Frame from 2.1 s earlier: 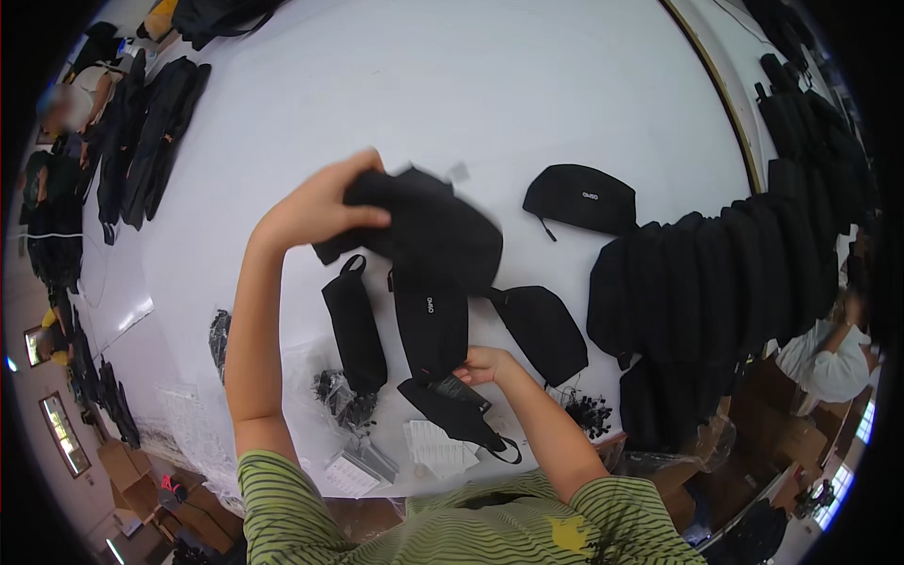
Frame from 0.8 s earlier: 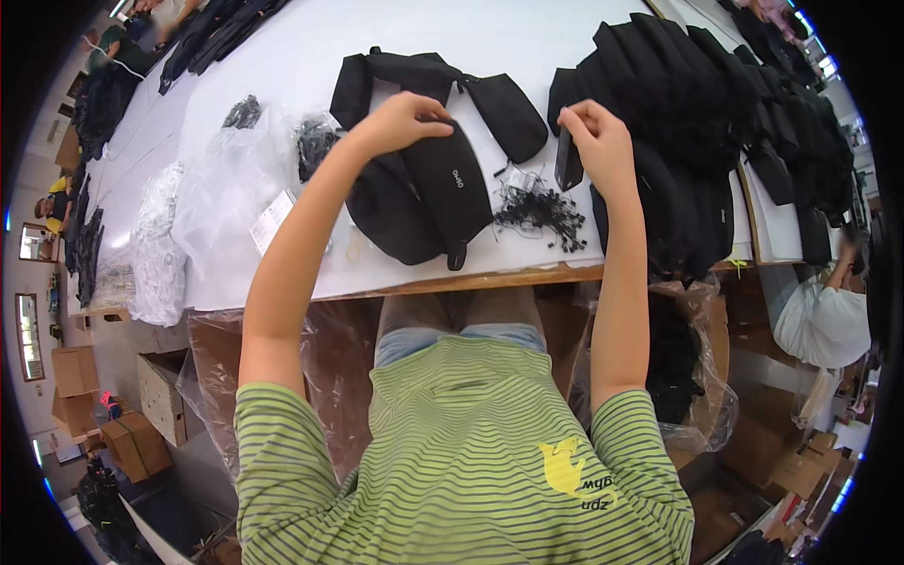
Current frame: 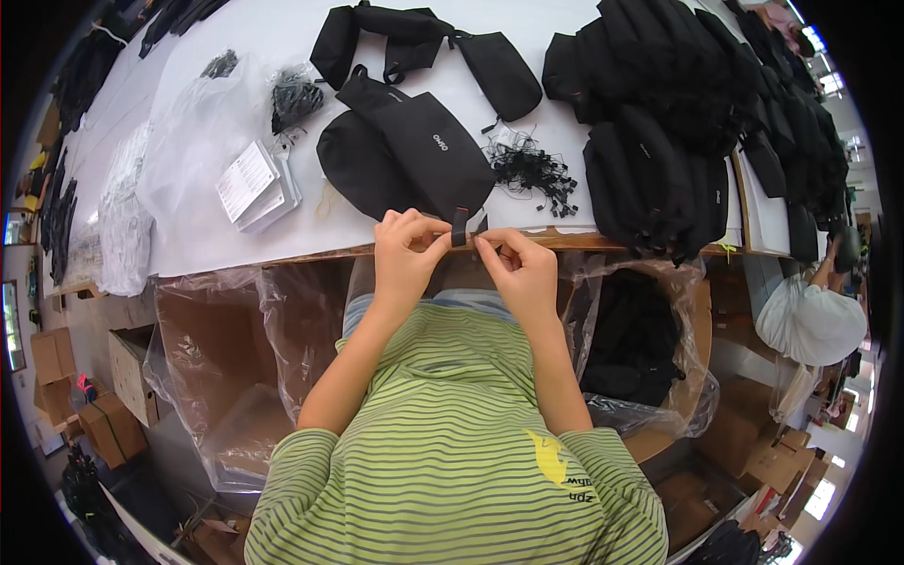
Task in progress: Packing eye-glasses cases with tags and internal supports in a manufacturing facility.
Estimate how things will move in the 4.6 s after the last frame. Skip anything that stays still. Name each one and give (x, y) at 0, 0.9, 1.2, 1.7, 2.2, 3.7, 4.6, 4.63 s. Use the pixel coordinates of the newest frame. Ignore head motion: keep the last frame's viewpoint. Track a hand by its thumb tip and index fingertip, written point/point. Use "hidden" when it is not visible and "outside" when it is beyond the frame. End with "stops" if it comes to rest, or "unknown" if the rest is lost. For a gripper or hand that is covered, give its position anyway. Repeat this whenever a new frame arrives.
black zip pouch with logo: (435, 153) (435, 153) (435, 153) (435, 153) (439, 175) (451, 253) (433, 281) (432, 282)
black and white hang tag: (479, 230) (473, 249) (465, 262) (459, 261) (448, 305) (490, 313) (502, 353) (501, 353)
left hand: (449, 239)/(446, 231) (447, 251)/(451, 252) (452, 260)/(453, 262) (459, 283)/(451, 280) (466, 296)/(455, 286) (419, 273)/(437, 252) (409, 302)/(429, 287) (410, 302)/(430, 287)
right hand: (479, 245)/(485, 241) (489, 241)/(496, 243) (470, 248)/(468, 253) (464, 275)/(474, 276) (466, 246)/(477, 263) (502, 264)/(500, 247) (482, 302)/(483, 288) (482, 301)/(482, 287)

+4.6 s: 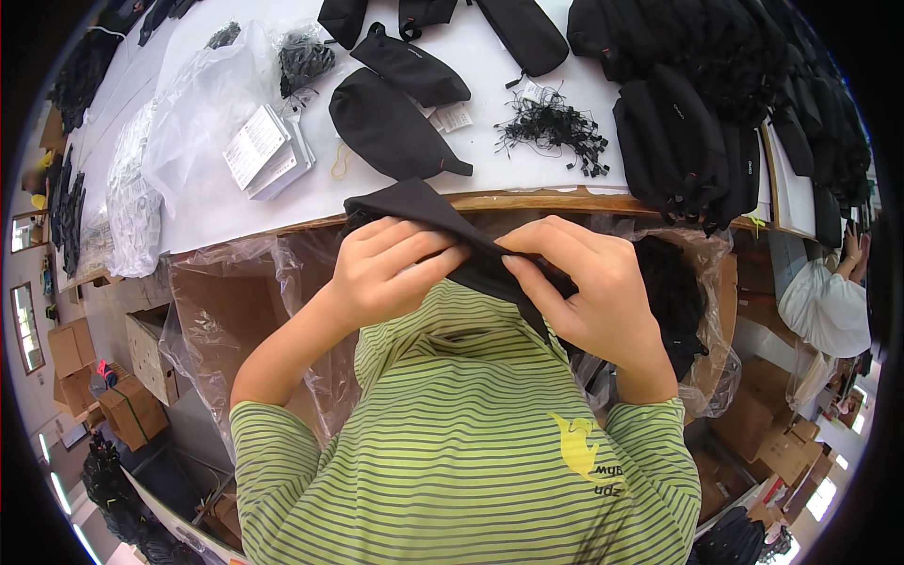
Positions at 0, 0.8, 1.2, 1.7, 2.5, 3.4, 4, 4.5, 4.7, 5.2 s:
black zip pouch with logo: (459, 240) (457, 227) (454, 227) (456, 229) (431, 226) (459, 253) (484, 269) (489, 244) (507, 280) (503, 268)
black and white hang tag: (537, 319) (519, 313) (520, 302) (517, 298) (597, 224) (592, 156) (550, 182) (498, 220) hidden hidden
left hand: (434, 262)/(456, 245) (437, 257)/(450, 245) (428, 255)/(446, 239) (430, 270)/(454, 247) (410, 246)/(396, 227) (435, 281)/(432, 257) (459, 290)/(458, 271) (474, 276)/(471, 255) (478, 287)/(479, 268) (461, 120)/(453, 105)
right hand: (515, 260)/(516, 245) (516, 251)/(515, 233) (511, 244)/(509, 228) (507, 232)/(504, 218) (592, 222)/(585, 209) (602, 152)/(596, 158) (567, 174)/(541, 192) (514, 229)/(538, 240) (504, 275)/(528, 270) (535, 301)/(552, 289)

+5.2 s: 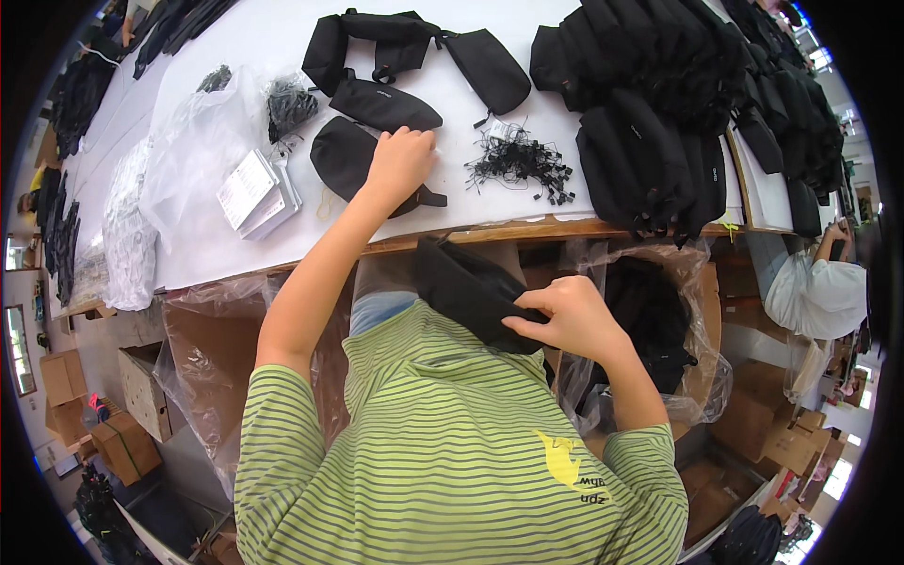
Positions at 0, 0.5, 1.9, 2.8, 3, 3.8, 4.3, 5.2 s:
black zip pouch with logo: (477, 294) (475, 203) (422, 203) (466, 248) (468, 263) (424, 203) (447, 234) (609, 166)
left hand: (435, 160)/(428, 146) (439, 187)/(414, 134) (404, 184)/(414, 182) (412, 242)/(412, 210) (413, 249)/(416, 234) (374, 215)/(391, 237) (378, 215)/(399, 225) (317, 191)/(303, 175)
right hand: (510, 324)/(526, 311) (512, 264)/(524, 251) (479, 288)/(485, 277) (532, 227)/(529, 203) (548, 214)/(529, 220) (485, 207)/(490, 197) (512, 195)/(529, 156) (642, 167)/(650, 156)

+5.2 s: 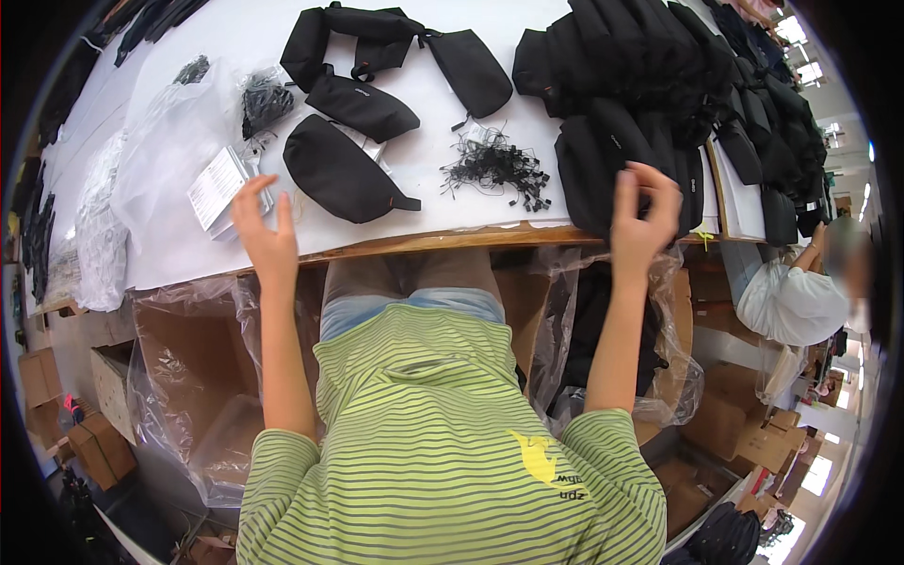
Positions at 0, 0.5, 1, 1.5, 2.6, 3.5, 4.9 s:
black and white hang tag: (222, 188) (220, 177) (219, 181) (194, 204) (378, 254) (387, 239) (382, 251)
black tag string: hidden hidden hidden (461, 190) (450, 191) (436, 214) (438, 221)
left hand: (287, 194)/(273, 177) (236, 183)/(189, 187) (220, 190)/(171, 191) (203, 209)/(183, 203) (397, 238)/(389, 228) (432, 272)/(374, 208) (412, 255)/(399, 225)
right hand: (622, 178)/(631, 168) (450, 191)/(454, 183) (489, 131)/(501, 132) (463, 181)/(466, 171) (451, 196)/(451, 192) (435, 224)/(441, 213) (438, 233)/(447, 222)

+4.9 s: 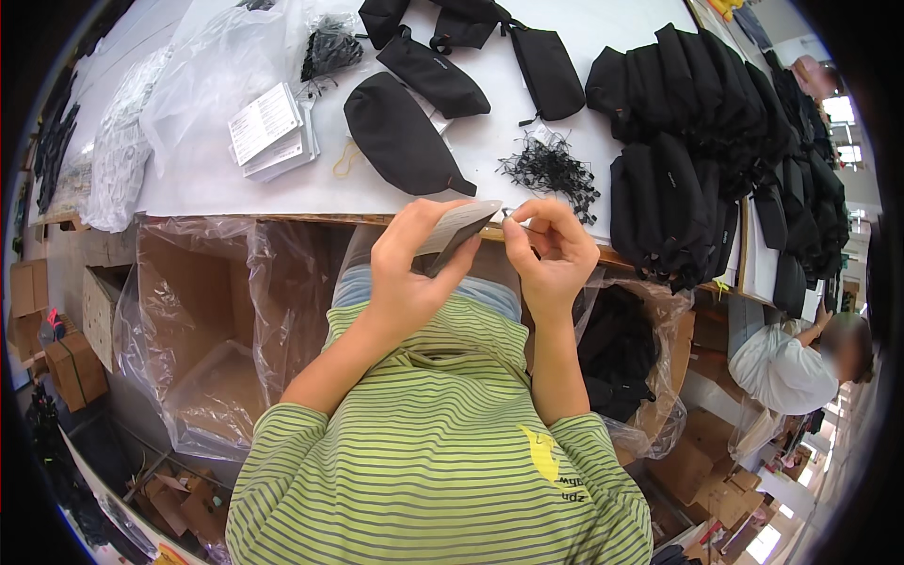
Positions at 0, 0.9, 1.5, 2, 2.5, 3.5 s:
black zip pouch with loop: (400, 136) (400, 136) (400, 145) (384, 161) (387, 163) (384, 172)
black and white hang tag: (455, 230) (481, 290) (487, 243) (438, 222) (463, 218) (441, 244)
black tag string: (506, 213) (481, 261) (491, 229) (417, 243) (420, 243) (442, 250)
left hand: (472, 241)/(469, 207) (469, 261)/(467, 256) (439, 219)/(442, 205) (411, 248)/(404, 236) (411, 249)/(406, 238) (434, 262)/(430, 256)
right hand: (503, 224)/(516, 217) (483, 260)/(486, 253) (487, 240)/(491, 241) (422, 252)/(424, 242) (433, 247)/(434, 238) (454, 243)/(453, 243)

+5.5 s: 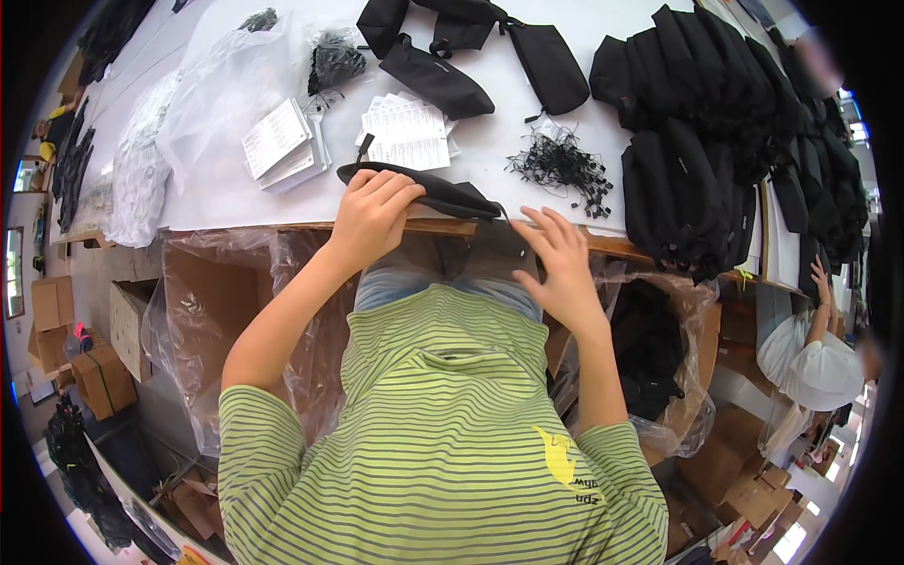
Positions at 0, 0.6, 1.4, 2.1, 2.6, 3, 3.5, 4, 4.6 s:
black zip pouch with loop: (424, 191) (427, 240) (400, 284) (422, 320) (437, 270) (440, 300) (432, 288) (441, 276) (441, 271)
black and white hang tag: (497, 254) (530, 258) (575, 264) (531, 167) (446, 240) hidden hidden hidden hidden
left hand: (414, 203)/(419, 191) (401, 257)/(392, 239) (385, 288)/(386, 275) (414, 329)/(413, 310) (428, 282)/(424, 262) (421, 257)/(421, 246) (241, 59)/(248, 46) (256, 95)/(262, 98) (294, 65)/(291, 56)
right hand: (525, 265)/(520, 227) (485, 275)/(506, 225) (587, 250)/(566, 233) (547, 170)/(536, 184) (471, 257)/(478, 252) (472, 323)/(484, 300) (473, 314)/(486, 302) (478, 305)/(490, 291) (479, 299)/(491, 291)

